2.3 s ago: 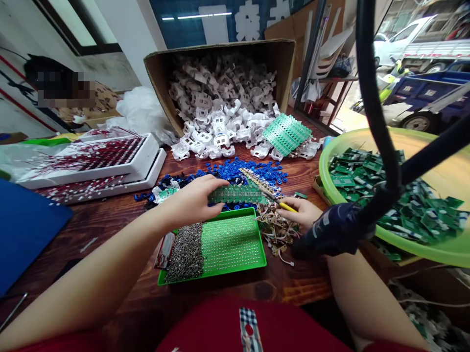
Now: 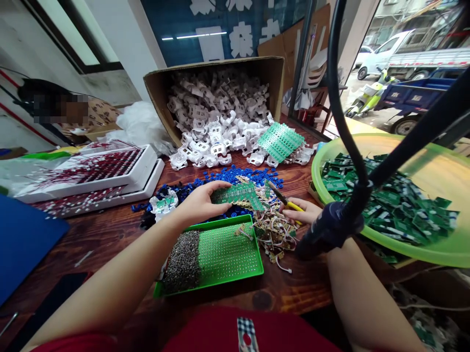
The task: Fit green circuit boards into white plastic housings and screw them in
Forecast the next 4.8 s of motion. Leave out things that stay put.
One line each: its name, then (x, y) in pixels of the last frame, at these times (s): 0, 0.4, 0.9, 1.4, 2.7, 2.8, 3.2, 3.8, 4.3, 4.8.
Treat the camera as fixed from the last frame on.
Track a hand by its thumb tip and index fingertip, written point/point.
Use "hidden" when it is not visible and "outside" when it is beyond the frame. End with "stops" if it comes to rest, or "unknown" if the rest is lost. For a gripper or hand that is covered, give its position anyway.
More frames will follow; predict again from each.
yellow-handled pliers: (287, 202) (285, 209) (281, 209) (287, 203) (283, 206) (285, 203) (282, 207) stops
green circuit board strip: (234, 194) (237, 198) (241, 201) (238, 195) (242, 196) (239, 194) (245, 196) (252, 199) stops
left hand: (230, 205)/(232, 188) (232, 206)/(238, 191) (232, 208)/(241, 192) (233, 203)/(236, 186) (243, 205)/(246, 187) (241, 203)/(244, 186) (244, 206)/(250, 188) (245, 206)/(249, 190) (251, 205)/(254, 189) (251, 204)/(254, 190)
right hand: (282, 211)/(281, 209) (281, 216)/(282, 205) (279, 217)/(277, 209) (284, 209)/(286, 199) (281, 213)/(276, 208) (282, 212)/(279, 206) (279, 214)/(281, 204) (280, 211)/(279, 203) (278, 212)/(279, 203) (279, 212)/(275, 204)

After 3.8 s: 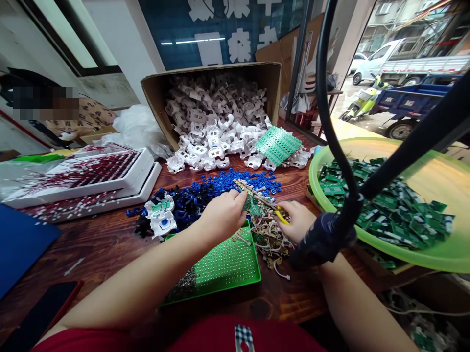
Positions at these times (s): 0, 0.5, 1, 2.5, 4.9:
green circuit board strip: (249, 203) (248, 202) (251, 203) (248, 206) (224, 237)
left hand: (243, 211)/(246, 195) (248, 210)/(252, 194) (249, 209)/(252, 194) (250, 215)/(253, 178) (222, 254)/(226, 218)
right hand: (277, 216)/(276, 208) (276, 217)/(276, 207) (276, 216)/(273, 209) (277, 222)/(273, 211) (306, 243)/(306, 226)

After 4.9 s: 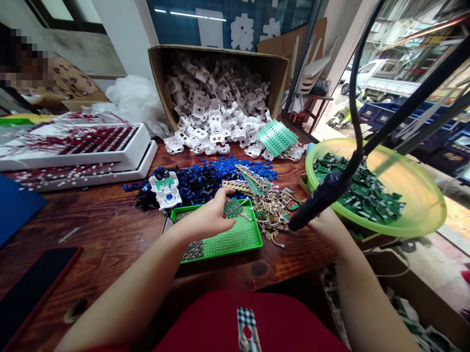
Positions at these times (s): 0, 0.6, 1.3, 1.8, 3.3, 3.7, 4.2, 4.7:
yellow-handled pliers: hidden (272, 205) (269, 209) (271, 203) (296, 209) (281, 203) (275, 206) (275, 207)
green circuit board strip: (234, 207) (244, 209) (242, 215) (244, 198) (241, 203) (250, 196) (248, 196) (251, 200)
left hand: (234, 220)/(236, 192) (242, 218)/(249, 202) (232, 220)/(249, 200) (242, 212)/(239, 201) (245, 209)/(247, 205) (254, 204)/(249, 188) (252, 205)/(247, 188) (253, 210)/(248, 192)
right hand: (300, 217)/(300, 205) (274, 215)/(269, 208) (273, 219)/(264, 209) (271, 211)/(269, 205) (294, 216)/(294, 203) (283, 211)/(279, 206) (279, 213)/(272, 208) (275, 214)/(272, 213)

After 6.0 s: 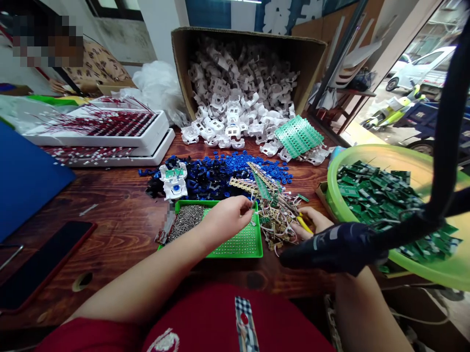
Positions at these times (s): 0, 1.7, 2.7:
yellow-handled pliers: (299, 218) hidden (314, 239)
left hand: (254, 212)/(252, 213) (255, 163)/(255, 158) (241, 163)/(249, 154)

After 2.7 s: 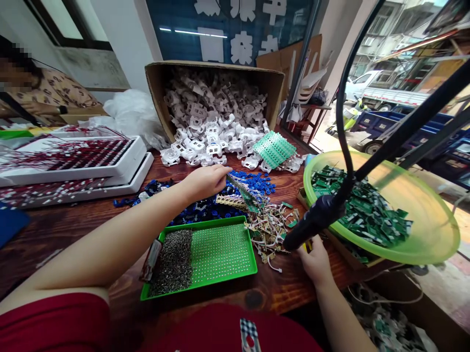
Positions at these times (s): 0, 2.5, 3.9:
yellow-handled pliers: (304, 244) (285, 205) (270, 215)
long green circuit board strip: (244, 189) (223, 171) (218, 190)
left hand: (226, 182)/(233, 172) (206, 170)/(208, 163) (198, 188)/(198, 169)
right hand: (295, 241)/(300, 230) (283, 209)/(279, 209) (267, 225)/(269, 224)

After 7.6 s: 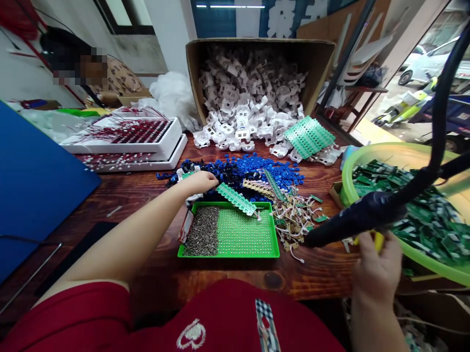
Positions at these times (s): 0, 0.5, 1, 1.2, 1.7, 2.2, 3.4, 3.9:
yellow-handled pliers: (371, 235) (274, 267) (274, 251) (278, 252) (276, 248) (291, 236) (282, 230) (280, 234)
long green circuit board strip: (236, 198) (238, 197) (240, 196) (241, 198) (241, 199) (229, 190) hidden (241, 198)
left hand: (219, 183)/(217, 183) (224, 184)/(225, 181) (220, 181)/(221, 177) (222, 182)/(222, 178) (221, 185)/(222, 180) (207, 184)/(206, 179) unknown
right hand: (362, 237)/(372, 222) (274, 283)/(269, 264) (274, 262)/(270, 256) (277, 261)/(272, 255) (273, 255)/(273, 255) (287, 243)/(279, 241) (278, 241)/(276, 238) (275, 245)/(274, 244)

